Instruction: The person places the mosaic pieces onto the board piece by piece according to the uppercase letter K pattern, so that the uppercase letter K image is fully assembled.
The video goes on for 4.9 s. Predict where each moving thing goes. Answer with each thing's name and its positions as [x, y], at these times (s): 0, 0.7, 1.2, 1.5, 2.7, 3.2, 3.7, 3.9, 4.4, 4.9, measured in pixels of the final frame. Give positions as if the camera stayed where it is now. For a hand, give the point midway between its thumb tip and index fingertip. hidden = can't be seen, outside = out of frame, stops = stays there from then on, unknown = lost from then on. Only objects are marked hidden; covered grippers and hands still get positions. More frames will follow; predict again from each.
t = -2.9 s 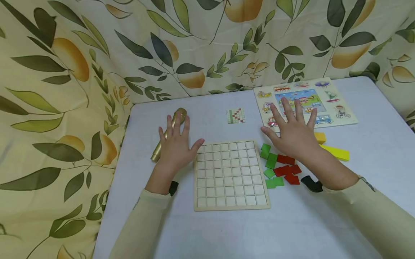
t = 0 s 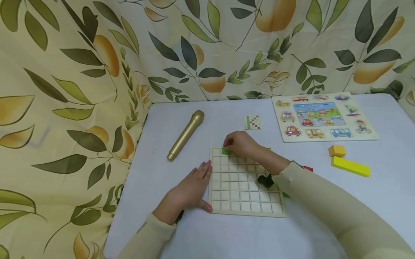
green square tile: [280, 163] [280, 163] [280, 163] [280, 162] [260, 151] [239, 154] [228, 156] [224, 159] stops
right hand: [232, 149] [233, 148] [283, 153] [288, 162] [268, 149] [247, 152] [236, 153] [232, 156] [233, 157] [290, 162]

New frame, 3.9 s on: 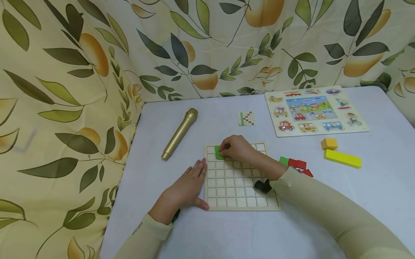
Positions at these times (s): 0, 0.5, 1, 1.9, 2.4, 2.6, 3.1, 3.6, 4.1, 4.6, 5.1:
green square tile: hidden hidden [283, 161] [269, 154] [244, 153] [234, 157] [220, 163] stops
green square tile: [282, 168] [282, 168] [282, 168] [282, 168] [282, 168] [282, 168] [282, 168] [282, 168] [282, 168] [280, 168] [271, 162]
right hand: [227, 153] [227, 154] [284, 157] [277, 151] [251, 151] [241, 155] [227, 162] [227, 163] [275, 158] [288, 170] [278, 161]

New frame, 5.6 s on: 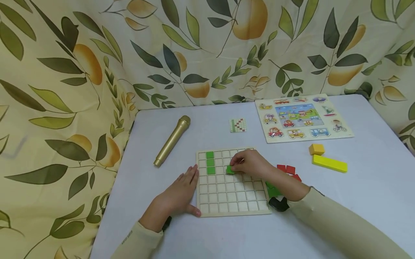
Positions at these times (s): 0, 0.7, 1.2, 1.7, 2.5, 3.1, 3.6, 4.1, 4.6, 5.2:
green square tile: [230, 170] [211, 179] stops
green square tile: [270, 184] hidden hidden [270, 183] [266, 181] [240, 177] [220, 183] [212, 188] stops
right hand: [238, 168] [218, 177] [243, 170] [277, 183] [274, 179] [250, 176] [230, 181] [221, 186] [222, 185] [278, 189]

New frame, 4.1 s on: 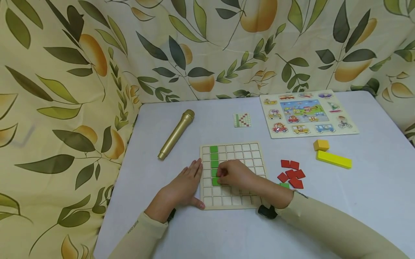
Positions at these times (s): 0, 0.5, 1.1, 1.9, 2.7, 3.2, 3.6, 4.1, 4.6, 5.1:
green square tile: hidden hidden [276, 189] [275, 187] [230, 184] [219, 189] [216, 191] stops
right hand: [225, 180] [226, 179] [282, 184] [282, 187] [240, 183] [228, 186] [224, 190] [223, 190] [242, 184] [275, 184]

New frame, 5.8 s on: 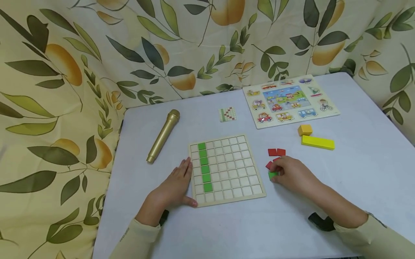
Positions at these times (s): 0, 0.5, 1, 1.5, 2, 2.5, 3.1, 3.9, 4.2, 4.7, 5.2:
green square tile: [272, 175] [264, 175] [248, 176] [234, 181] [218, 189] [209, 196] stops
right hand: [278, 177] [270, 175] [256, 175] [242, 179] [227, 186] [218, 195] [217, 197] [228, 189] [246, 176] [276, 166] [288, 164]

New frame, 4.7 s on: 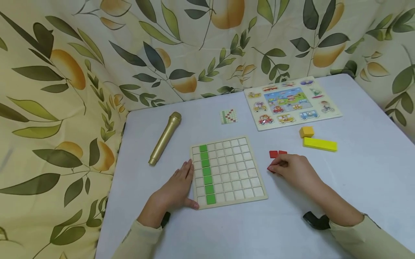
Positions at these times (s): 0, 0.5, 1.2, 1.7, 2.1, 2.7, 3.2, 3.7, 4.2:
red square tile: [283, 168] [284, 168] [280, 165] [263, 162] [248, 161] [225, 166] [216, 170] stops
right hand: [277, 168] [289, 166] [285, 168] [270, 160] [256, 159] [234, 164] [224, 168] stops

